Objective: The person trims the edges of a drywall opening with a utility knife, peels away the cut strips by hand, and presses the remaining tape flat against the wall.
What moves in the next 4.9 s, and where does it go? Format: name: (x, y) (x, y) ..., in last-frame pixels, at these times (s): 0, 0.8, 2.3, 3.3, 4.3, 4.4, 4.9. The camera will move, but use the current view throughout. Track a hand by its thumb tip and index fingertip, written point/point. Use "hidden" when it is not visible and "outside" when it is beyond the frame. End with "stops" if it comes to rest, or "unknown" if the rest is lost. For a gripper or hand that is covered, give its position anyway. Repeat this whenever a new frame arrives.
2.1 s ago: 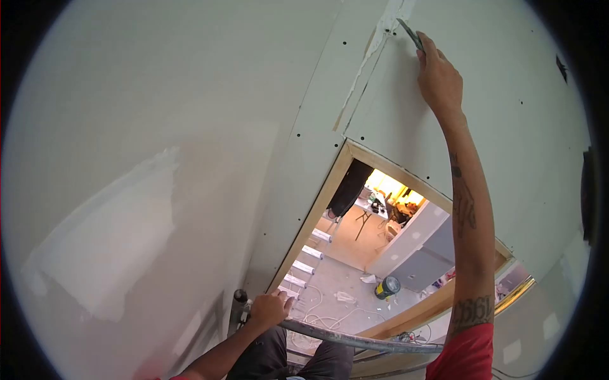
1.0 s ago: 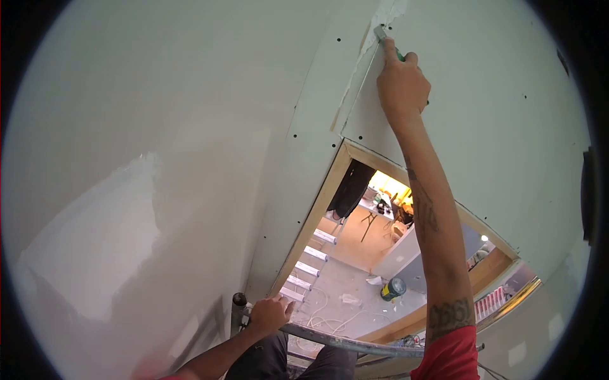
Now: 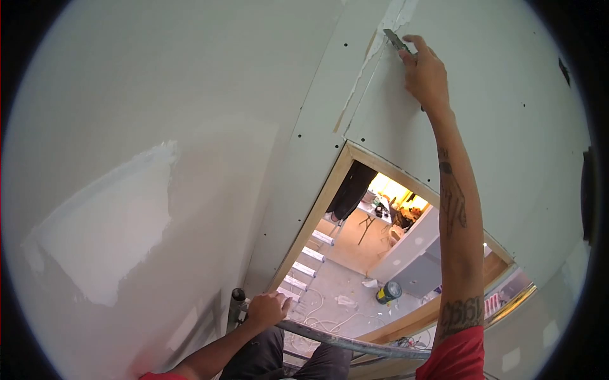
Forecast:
green utility knife: (402, 47) (358, 115) (368, 43) (368, 46) (368, 43) (368, 46) (367, 49)
left hand: (291, 301)/(281, 300) (295, 253)/(291, 245) (375, 44)/(376, 33) (373, 46)/(377, 36) (372, 42)/(375, 31) (371, 46)/(375, 36) (372, 50)/(379, 40)
right hand: (405, 52)/(408, 43) (349, 127)/(358, 99) (331, 313)/(334, 303) (329, 315)/(334, 307) stops

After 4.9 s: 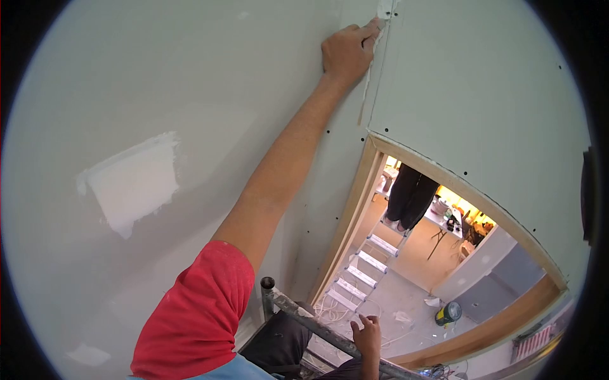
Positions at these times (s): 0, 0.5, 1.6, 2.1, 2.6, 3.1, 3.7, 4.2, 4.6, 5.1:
green utility knife: (369, 37) (367, 53) (357, 108) (351, 131) (328, 193) (448, 194) (434, 58) (398, 42) (398, 45) (395, 55)
long thin white drywall strip: hidden hidden (401, 120) (385, 147) (388, 153) (392, 155) hidden hidden hidden hidden
left hand: (374, 37)/(378, 25) (373, 54)/(375, 40) (357, 110)/(367, 93) (353, 130)/(362, 114) (339, 184)/(337, 187) (365, 109)/(339, 101) (300, 268)/(297, 264) (305, 279)/(296, 275) (304, 280)/(295, 276) unknown
right hand: (352, 324)/(360, 316) (351, 325)/(361, 317) (350, 325)/(364, 319) (350, 325)/(364, 318) (359, 315)/(369, 307) (423, 205)/(441, 189) (437, 64)/(440, 52) (405, 50)/(401, 36) (404, 55)/(401, 42) (401, 66)/(399, 56)

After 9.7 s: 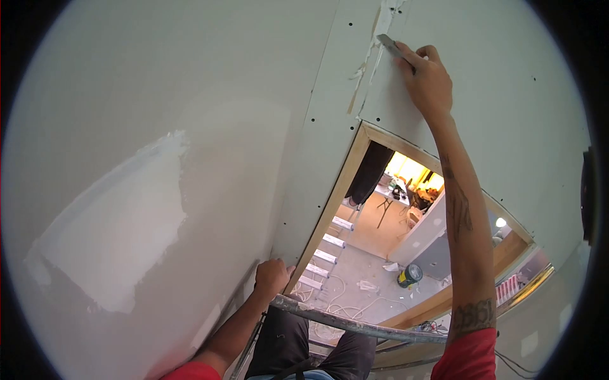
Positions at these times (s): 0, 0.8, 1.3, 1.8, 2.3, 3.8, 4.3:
green utility knife: (396, 51) (392, 64) (396, 56) (392, 63) (395, 75) (390, 76) (410, 65)
right hand: (404, 60)/(398, 45) (400, 76)/(392, 63) (403, 69)/(399, 52) (398, 77)/(395, 60) (399, 82)/(402, 65) (394, 86)/(391, 74) (411, 74)/(412, 54)

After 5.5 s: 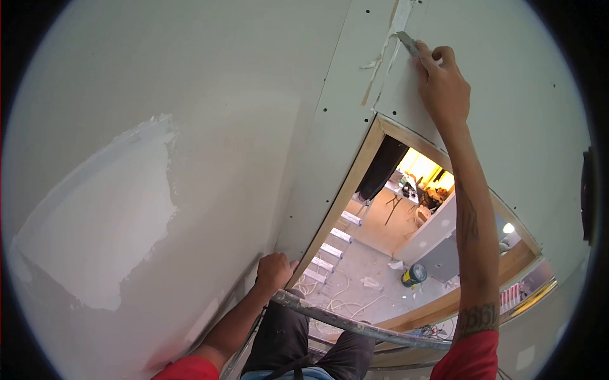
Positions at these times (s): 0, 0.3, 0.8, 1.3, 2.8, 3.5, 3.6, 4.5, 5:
green utility knife: (414, 49) (411, 53) (411, 52) (407, 63) (395, 102) (373, 268) (370, 279) (365, 282) (364, 281)
ragged strip of drywall paper tape: (375, 63) (375, 63) (375, 63) (375, 63) (375, 63) (381, 70) (378, 84) hidden hidden
left hand: (299, 263)/(281, 265) (299, 264)/(282, 266) (299, 264)/(281, 266) (300, 263)/(281, 267) (301, 261)/(282, 263) (384, 75)/(372, 67) (377, 81)/(367, 75) (388, 99)/(373, 63) (421, 82)/(411, 41)
right hand: (421, 63)/(420, 47) (415, 65)/(415, 50) (415, 64)/(415, 48) (411, 77)/(412, 60) (401, 116)/(401, 96) (369, 272)/(379, 260) (365, 282)/(374, 272) (357, 288)/(369, 277) (357, 287)/(368, 276)

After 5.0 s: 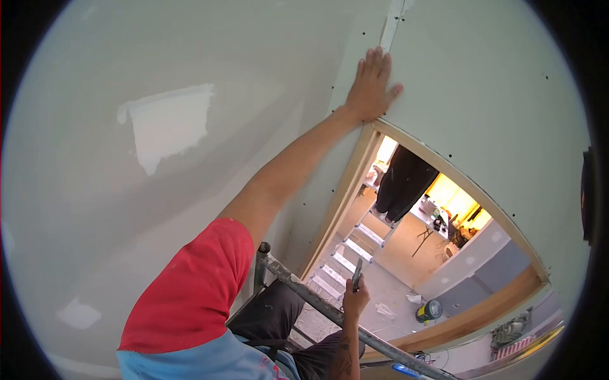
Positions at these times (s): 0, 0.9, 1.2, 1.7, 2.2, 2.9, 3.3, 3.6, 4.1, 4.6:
green utility knife: (357, 276) (403, 66) (401, 65) (399, 69) (396, 81) (399, 69) (395, 80) (393, 87) (387, 109) (399, 83)
left hand: (401, 85)/(390, 52) (295, 252)/(284, 249) (295, 252)/(284, 249) (292, 257)/(284, 252) (292, 258)/(283, 253) (296, 252)/(282, 250) stops
right hand: (348, 280)/(362, 273) (406, 73)/(420, 82) (400, 71)/(417, 81) (398, 77)/(413, 86) (396, 88)/(411, 97) (399, 75)/(415, 83) (395, 87)/(410, 94) (393, 93)/(408, 100) (389, 115)/(404, 120) (398, 86)/(410, 78)

